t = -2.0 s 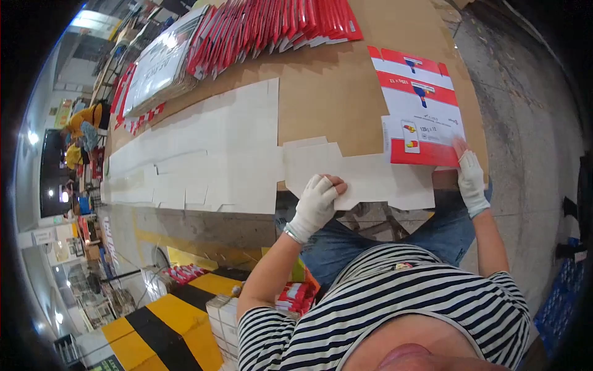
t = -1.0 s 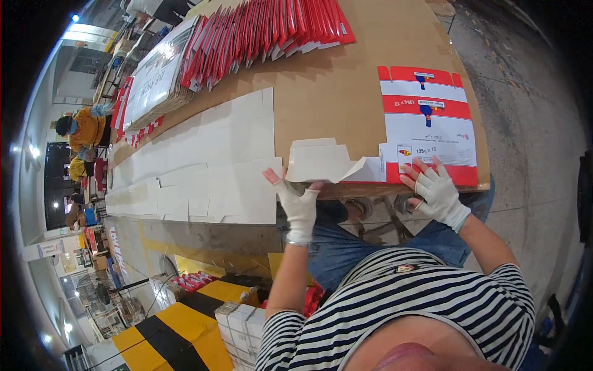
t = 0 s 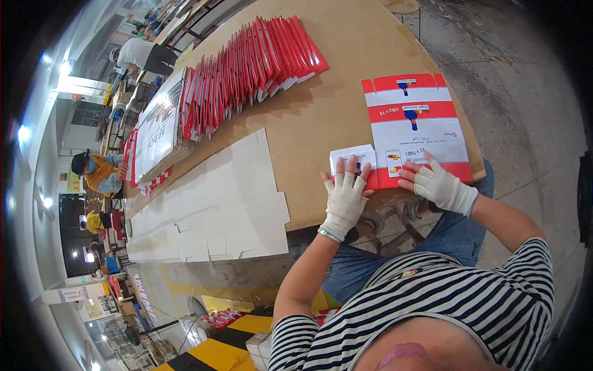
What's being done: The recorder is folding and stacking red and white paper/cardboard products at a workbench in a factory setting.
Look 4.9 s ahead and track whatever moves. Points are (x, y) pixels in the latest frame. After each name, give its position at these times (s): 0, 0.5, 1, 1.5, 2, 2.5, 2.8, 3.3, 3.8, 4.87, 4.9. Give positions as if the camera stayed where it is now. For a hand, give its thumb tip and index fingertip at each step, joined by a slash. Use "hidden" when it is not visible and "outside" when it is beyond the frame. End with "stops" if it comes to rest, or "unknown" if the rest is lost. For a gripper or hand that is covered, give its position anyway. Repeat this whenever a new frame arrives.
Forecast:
red and white carton blank: (410, 139) (411, 141) (421, 140) (399, 73) (315, 42) stops
red and white carton blank: (243, 204) (243, 204) (243, 204) (243, 204) (246, 193) (370, 180) (401, 173) (399, 156) (439, 169) (411, 132) (407, 133)
left hand: (372, 192)/(368, 165) (376, 196)/(369, 167) (383, 153)/(363, 132) (320, 238)/(292, 214) (281, 243)/(276, 235) (325, 220)/(324, 202) (355, 193)/(347, 183) (396, 180)/(391, 168) (439, 216)/(443, 175) (349, 195)/(347, 180) (350, 194)/(348, 178)
right hand: (419, 193)/(401, 181) (420, 200)/(401, 183) (435, 228)/(429, 208) (458, 80)/(452, 66) (315, 110)/(302, 84) (457, 182)/(452, 178) (481, 186)/(478, 179) (469, 171)/(482, 146) (446, 194)/(438, 194) (460, 165)/(450, 142) (460, 166)/(450, 142)

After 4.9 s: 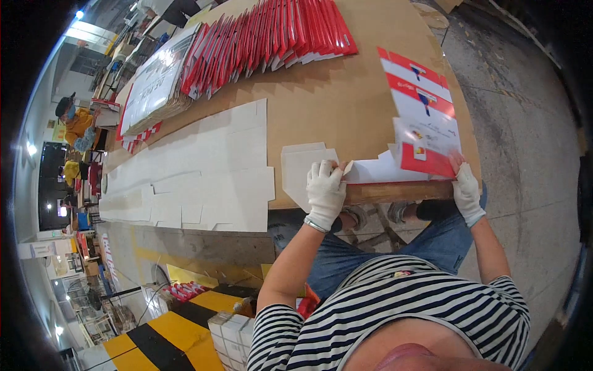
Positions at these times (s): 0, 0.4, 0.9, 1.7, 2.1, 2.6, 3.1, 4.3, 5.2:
red and white carton blank: (412, 134) (406, 140) (409, 144) (418, 140) (418, 140) (419, 138) (425, 101) (347, 25) (347, 25)
red and white carton blank: (230, 172) (230, 172) (230, 172) (230, 172) (230, 172) (230, 172) (230, 172) (403, 167) (417, 161)
left hand: (343, 182)/(344, 166) (358, 204)/(343, 161) (323, 177)/(294, 165) (367, 184)/(366, 154) (368, 185)/(365, 156) (376, 149)/(362, 121) (322, 213)/(298, 181) (339, 201)/(339, 186) (418, 209)/(419, 170)
right hand: (456, 178)/(451, 154) (399, 208)/(389, 176) (403, 211)/(394, 179) (410, 193)/(395, 178) (408, 196)/(395, 180) (417, 205)/(406, 186) (476, 139)/(473, 130) (467, 194)/(466, 189) (428, 216)/(429, 202)

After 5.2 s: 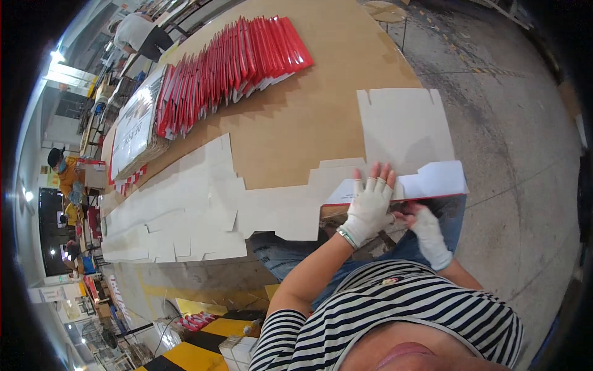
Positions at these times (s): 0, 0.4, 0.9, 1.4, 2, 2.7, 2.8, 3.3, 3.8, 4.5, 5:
red and white carton blank: (380, 167) (418, 156) (365, 149) (367, 144) (377, 150) (381, 147) (382, 147) (381, 148) (382, 149) (398, 115) (305, 45)
left hand: (398, 211)/(392, 173) (402, 219)/(398, 176) (314, 231)/(315, 217) (325, 203)/(313, 181) (289, 213)/(250, 205) (334, 205)/(330, 176) (340, 204)/(333, 174) (340, 201)/(329, 174) (346, 195)/(330, 168) (302, 226)/(271, 200) (238, 253)/(233, 240)
right hand: (410, 216)/(410, 202) (426, 181)/(432, 169) (427, 164)/(414, 147) (405, 190)/(388, 166) (381, 214)/(367, 188) (385, 198)/(364, 187) (384, 199)/(364, 188) (381, 204)/(363, 191) (383, 203)/(364, 191) (452, 131)/(447, 121) (308, 52)/(307, 46)

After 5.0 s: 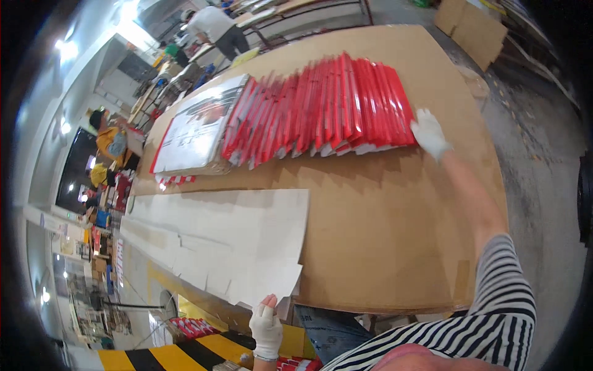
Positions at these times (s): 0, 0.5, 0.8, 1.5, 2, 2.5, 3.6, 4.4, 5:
red and white carton blank: (259, 249) (387, 267) (430, 273) (437, 281) (436, 266) (462, 263) (478, 255) (437, 254) (437, 248)
left hand: (279, 311)/(279, 299) (352, 316)/(352, 294) (375, 300)/(382, 289) (402, 310)/(418, 296) (433, 294)/(436, 277) (440, 320)/(454, 289) (440, 319)/(461, 292) (364, 312)/(374, 301) (393, 302)/(385, 268)
right hand: (411, 124)/(410, 116) (444, 305)/(442, 304) (486, 310)/(483, 310) (479, 323)/(497, 296) (492, 303)/(510, 291) (484, 293)/(485, 288) (477, 288)/(493, 271) (481, 278)/(479, 261) (434, 303)/(428, 282)

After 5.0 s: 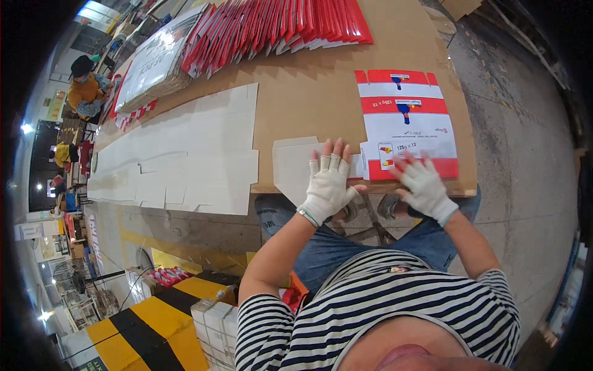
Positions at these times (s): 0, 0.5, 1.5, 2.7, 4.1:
red and white carton blank: (398, 135) (412, 138) (420, 132) (419, 128) (358, 12)
red and white carton blank: (211, 155) (211, 155) (211, 155) (211, 155) (286, 146)
left hand: (360, 188)/(346, 148) (308, 179)/(263, 163) (358, 184)/(361, 155) (367, 142)/(352, 115) (330, 211)/(323, 191)
right hand: (404, 192)/(393, 167) (399, 196)/(389, 174) (396, 188)/(383, 172) (408, 212)/(403, 189) (342, 190)/(332, 179)

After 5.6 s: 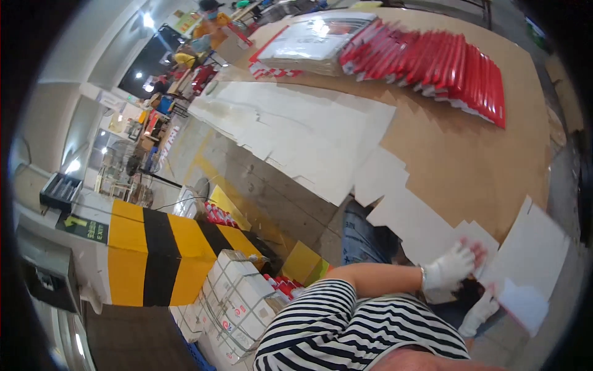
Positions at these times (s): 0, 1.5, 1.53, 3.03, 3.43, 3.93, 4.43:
red and white carton blank: (496, 255) (489, 214) (493, 216) (494, 222) (492, 223) (492, 222) (502, 234)
left hand: (464, 280)/(482, 254) (447, 228)/(448, 204) (446, 233)/(449, 204) (435, 236)/(451, 210) (437, 235)/(449, 208) (442, 235)/(450, 209) (466, 239)/(468, 214)
right hand: (492, 284)/(488, 284) (490, 271)/(499, 242) (483, 271)/(491, 241) (464, 260)/(463, 239) (459, 261)/(460, 241) (460, 262)/(460, 241) (450, 296)/(456, 284)

